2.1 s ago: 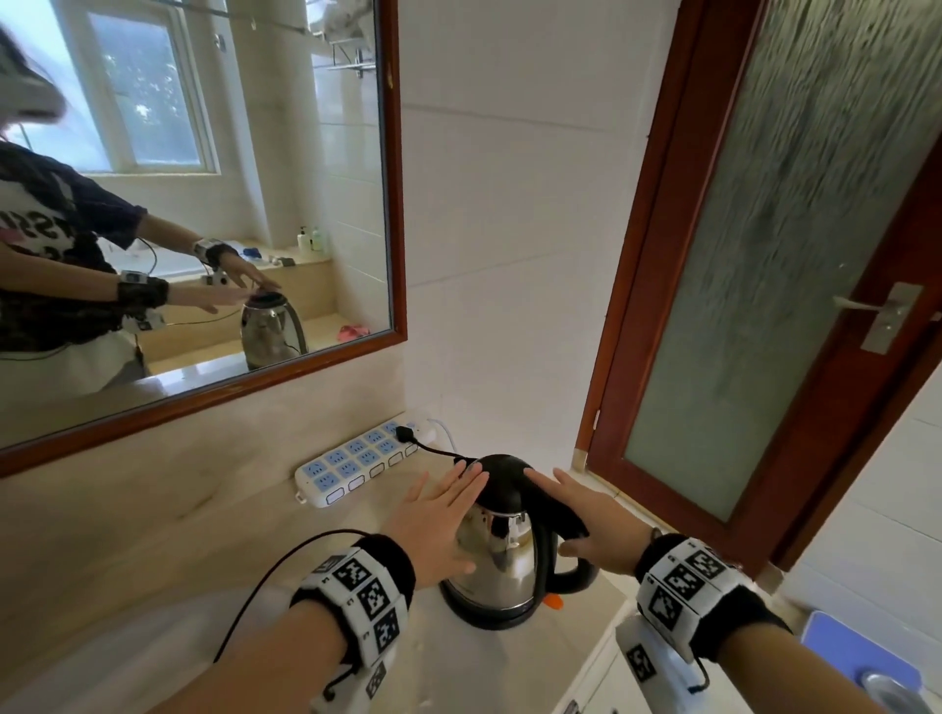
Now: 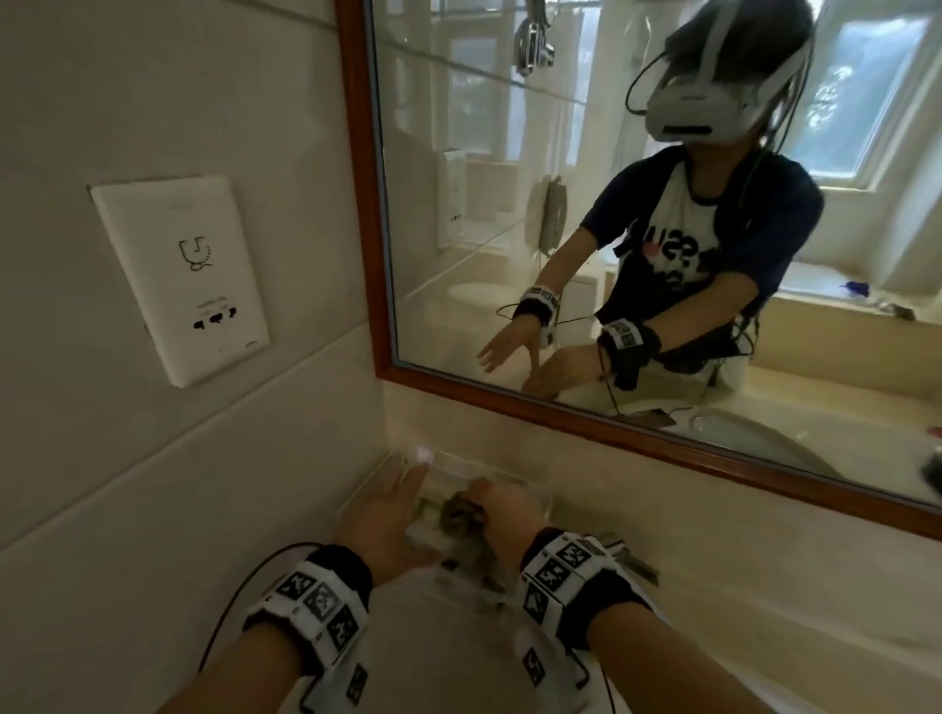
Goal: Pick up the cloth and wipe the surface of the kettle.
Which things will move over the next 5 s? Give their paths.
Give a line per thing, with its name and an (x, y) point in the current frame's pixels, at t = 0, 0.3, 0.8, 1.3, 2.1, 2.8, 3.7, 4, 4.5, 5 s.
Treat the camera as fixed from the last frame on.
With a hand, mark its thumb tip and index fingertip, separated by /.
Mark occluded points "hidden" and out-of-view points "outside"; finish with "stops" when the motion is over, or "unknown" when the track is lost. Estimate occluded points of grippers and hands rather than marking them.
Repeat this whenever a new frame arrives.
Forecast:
olive green cloth: (465, 527) (652, 569) hidden hidden hidden outside hidden hidden hidden hidden
left hand: (450, 547)/(426, 449) (656, 617)/(639, 479) outside unknown
right hand: (484, 508)/(466, 487) (679, 526)/(642, 492) unknown

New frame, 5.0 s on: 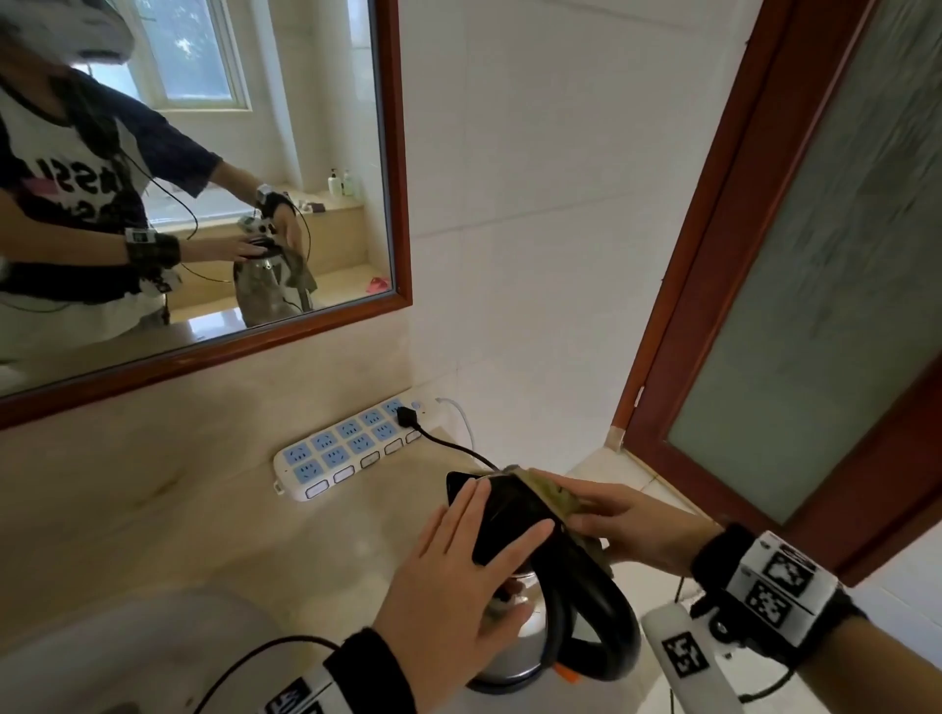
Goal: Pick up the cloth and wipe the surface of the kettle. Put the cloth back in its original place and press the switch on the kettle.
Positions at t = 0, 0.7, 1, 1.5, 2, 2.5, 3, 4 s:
olive green cloth: (556, 504) (570, 515) (579, 534) (520, 498) outside outside outside hidden
left hand: (535, 603)/(540, 518) (535, 605)/(542, 524) (532, 606)/(541, 529) (537, 525)/(491, 417) outside outside outside outside
right hand: (566, 526)/(527, 477) (571, 560)/(534, 492) (578, 592)/(533, 521) (536, 497)/(484, 451) outside unknown

